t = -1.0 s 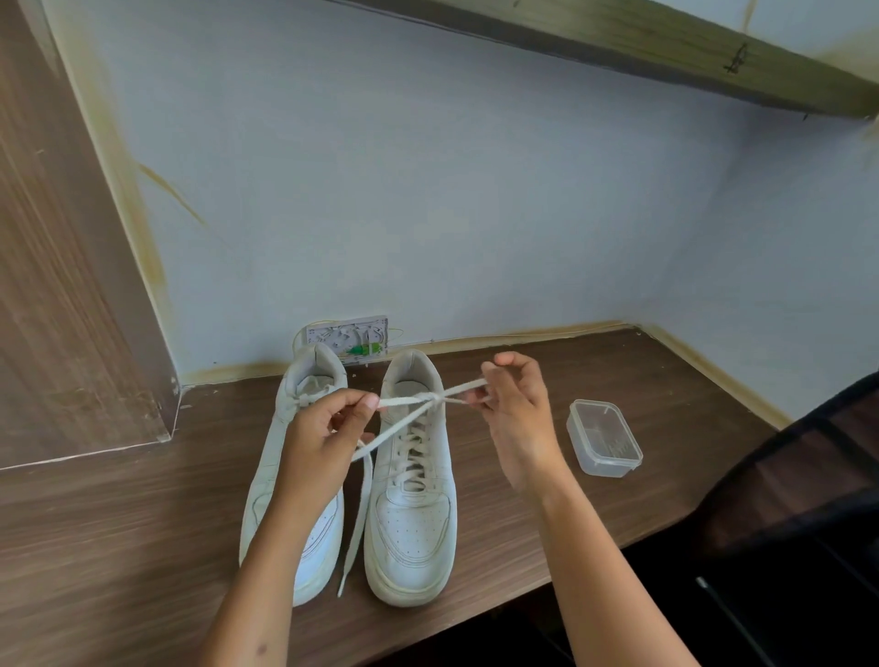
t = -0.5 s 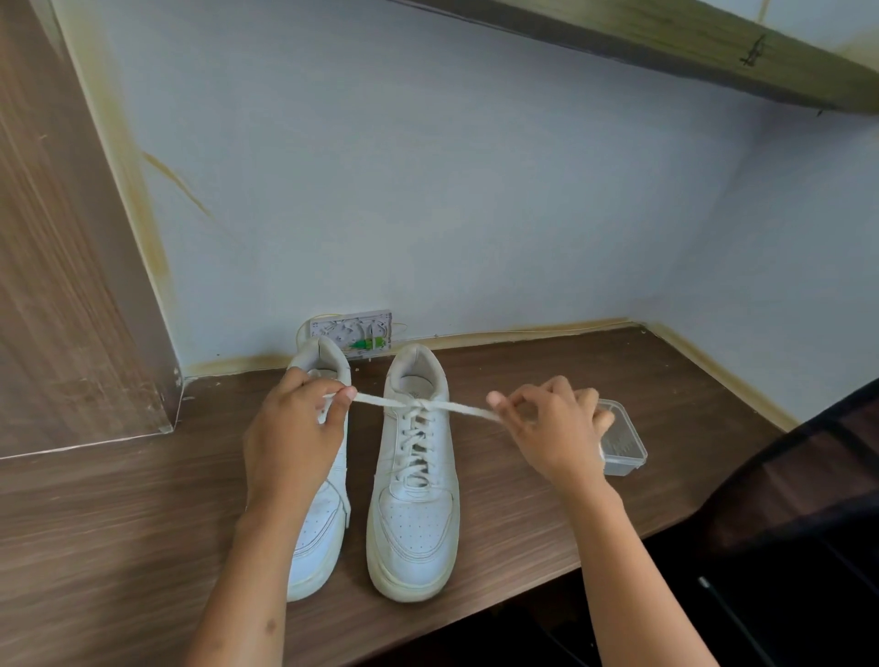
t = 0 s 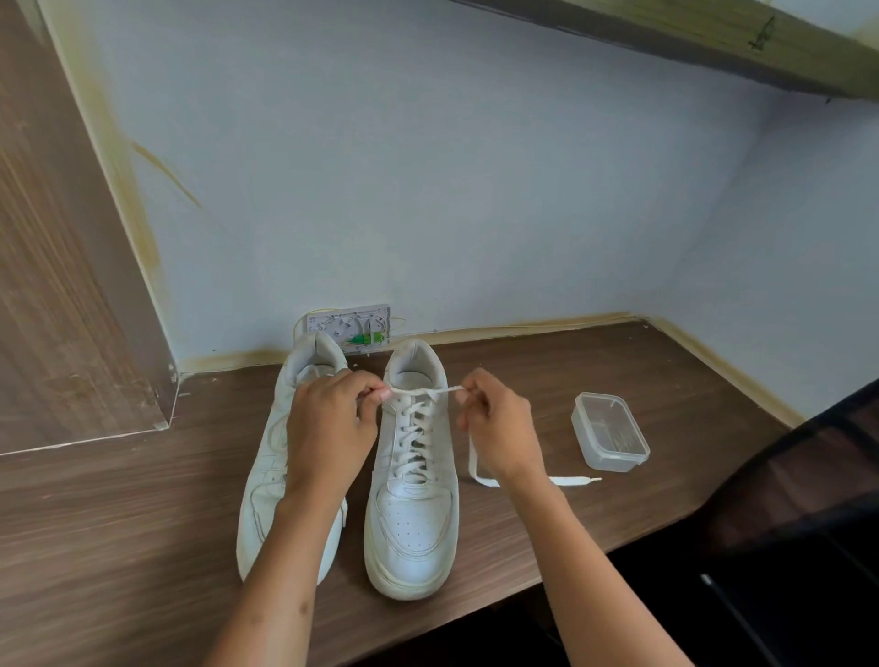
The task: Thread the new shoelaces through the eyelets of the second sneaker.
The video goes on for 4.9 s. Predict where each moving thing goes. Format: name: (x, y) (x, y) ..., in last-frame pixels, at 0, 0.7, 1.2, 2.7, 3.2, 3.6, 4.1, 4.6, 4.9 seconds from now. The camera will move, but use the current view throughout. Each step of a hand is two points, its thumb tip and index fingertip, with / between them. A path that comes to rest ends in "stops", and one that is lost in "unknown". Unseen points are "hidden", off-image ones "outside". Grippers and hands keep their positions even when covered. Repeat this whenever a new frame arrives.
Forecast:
white sneaker: (272, 470) (272, 470) (272, 470) (272, 470) (272, 470) (272, 470) (272, 470) (272, 470) (300, 469)
white shoelace: (416, 399) (415, 409) (418, 375) (422, 379) (417, 392) (423, 398) (417, 411) stops
left hand: (384, 394)/(385, 395) (406, 365)/(424, 388) (420, 298)/(445, 313) (415, 337)/(416, 346) (397, 356)/(412, 344) (421, 367)/(410, 381) (409, 400)/(407, 367) (404, 400)/(400, 360) (293, 398)/(294, 372)
right hand: (466, 392)/(463, 410) (437, 385)/(423, 404) (454, 330)/(450, 309) (458, 328)/(447, 332) (489, 364)/(471, 348) (459, 365)/(454, 362) (411, 373)/(413, 391) (421, 354)/(414, 349) (427, 430)/(448, 429)

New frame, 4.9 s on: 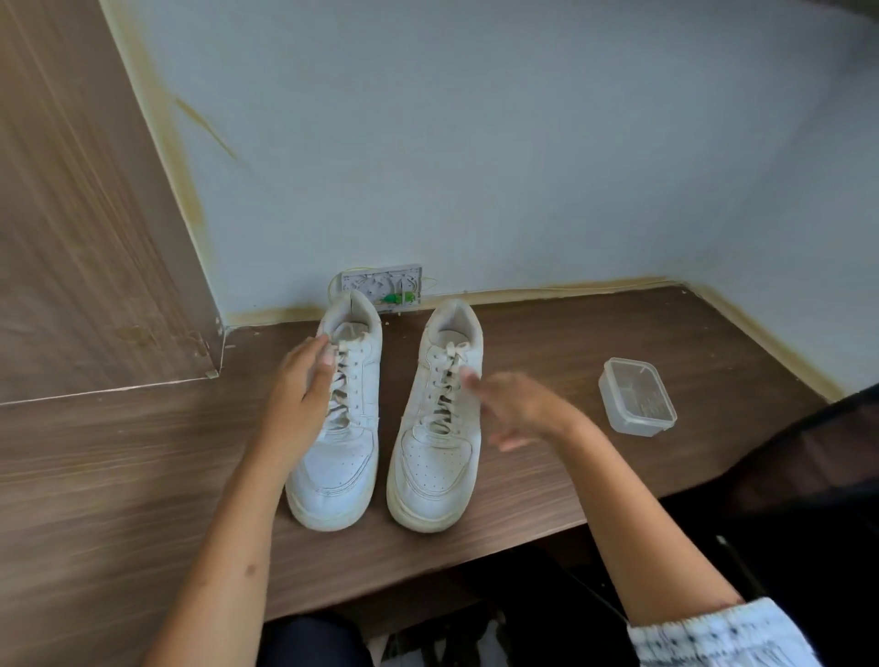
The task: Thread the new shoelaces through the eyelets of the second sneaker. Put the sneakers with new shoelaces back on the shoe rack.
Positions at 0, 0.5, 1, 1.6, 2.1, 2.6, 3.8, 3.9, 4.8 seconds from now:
white sneaker: (437, 424) (434, 414) (431, 426) (399, 364) (376, 404) (380, 398) (875, 640) (872, 619) (867, 618)
white sneaker: (341, 419) (352, 419) (351, 429) (449, 448) (463, 431) (464, 411) outside outside outside
white shoelace: (449, 371) (435, 367) (432, 374) (387, 353) (376, 369) (379, 370) outside outside outside
left hand: (333, 354)/(333, 329) (323, 342)/(358, 295) (380, 323)/(438, 332) (422, 416)/(376, 379) (427, 465)/(390, 424) (415, 468)/(395, 432) outside outside (685, 455)/(693, 430)
right hand: (458, 389)/(477, 388) (426, 436)/(452, 385) (486, 387)/(494, 369) (491, 425)/(492, 401) (418, 503)/(464, 393) (419, 463)/(470, 376) outside outside outside

